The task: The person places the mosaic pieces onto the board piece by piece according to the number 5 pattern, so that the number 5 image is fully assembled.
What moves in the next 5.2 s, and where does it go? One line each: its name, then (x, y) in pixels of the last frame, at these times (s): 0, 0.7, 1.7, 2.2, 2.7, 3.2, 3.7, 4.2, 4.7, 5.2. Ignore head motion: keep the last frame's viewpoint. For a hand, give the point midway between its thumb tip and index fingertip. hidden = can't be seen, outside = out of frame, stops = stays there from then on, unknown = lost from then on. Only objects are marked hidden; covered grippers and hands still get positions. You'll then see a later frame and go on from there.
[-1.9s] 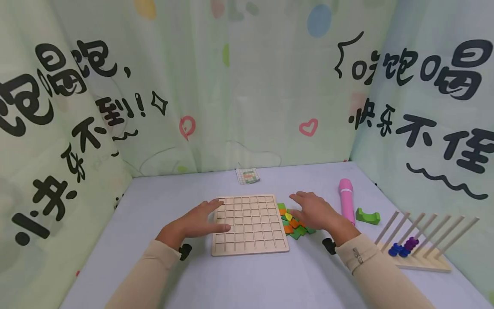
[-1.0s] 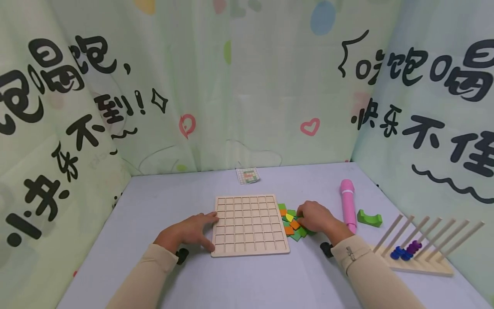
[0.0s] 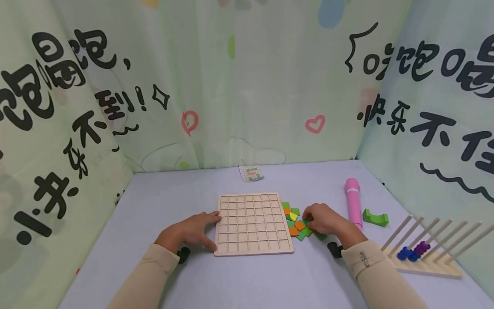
dark green rounded mosaic tile: (305, 222) (307, 222) (273, 207) (251, 207) (241, 204) stops
right hand: (310, 221) (311, 221) (278, 205) (257, 202) (248, 200) (248, 201) (253, 204) (284, 205) (299, 211) (304, 225)

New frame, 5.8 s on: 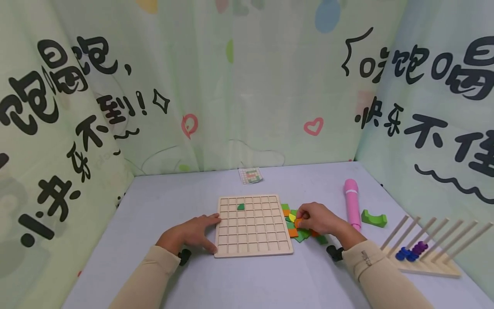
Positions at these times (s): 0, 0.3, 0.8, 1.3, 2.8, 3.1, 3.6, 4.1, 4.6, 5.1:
orange square mosaic tile: (298, 222) (291, 217) (268, 219) (250, 212) (242, 214) stops
right hand: (303, 221) (296, 215) (274, 216) (257, 210) (250, 209) (258, 209) (272, 212) (291, 222) (299, 232) (300, 233)

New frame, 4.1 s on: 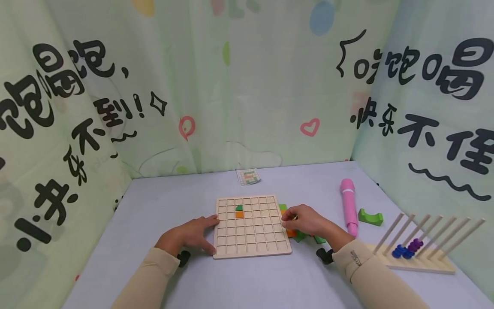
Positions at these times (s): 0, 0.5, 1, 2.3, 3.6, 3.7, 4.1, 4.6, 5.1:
orange square mosaic tile: (291, 233) (291, 232) (291, 232) (263, 220) (238, 222) stops
right hand: (288, 222) (297, 231) (297, 232) (271, 217) (247, 217) (247, 217) (246, 219) (252, 217) (270, 220)

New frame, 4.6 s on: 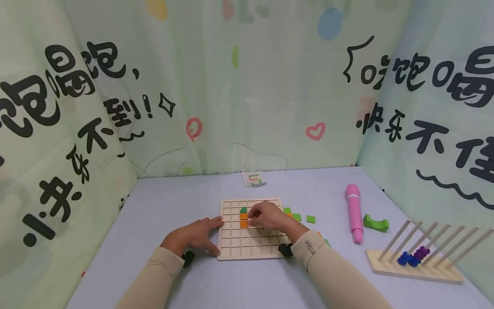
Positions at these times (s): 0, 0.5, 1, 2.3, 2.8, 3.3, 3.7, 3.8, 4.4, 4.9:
orange square mosaic tile: (319, 233) hidden hidden (318, 235) (315, 234) (294, 228) (274, 224) (270, 224) (255, 224) (252, 224)
right hand: (256, 220) (275, 224) (300, 226) (321, 236) (318, 233) (299, 227) (281, 222) (277, 223) (262, 221) (259, 220)

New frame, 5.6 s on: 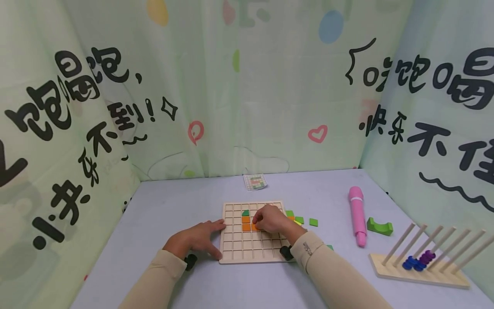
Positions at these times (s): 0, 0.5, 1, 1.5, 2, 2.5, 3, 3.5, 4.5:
orange square mosaic tile: (292, 218) (292, 218) (292, 218) (291, 220) (291, 220) (293, 220) (292, 217) (277, 220) (264, 225)
right hand: (262, 224) (276, 215) (295, 215) (297, 220) (297, 220) (298, 220) (298, 215) (283, 218) (271, 223)

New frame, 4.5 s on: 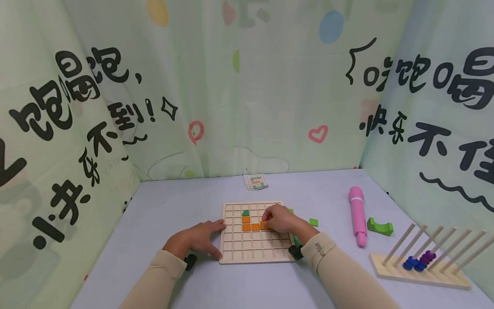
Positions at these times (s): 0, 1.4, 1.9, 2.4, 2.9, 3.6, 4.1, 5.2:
light green square mosaic tile: (291, 210) (291, 210) (291, 210) (290, 211) (289, 212) (278, 208) (258, 212) (254, 213)
right hand: (271, 222) (278, 218) (296, 208) unknown

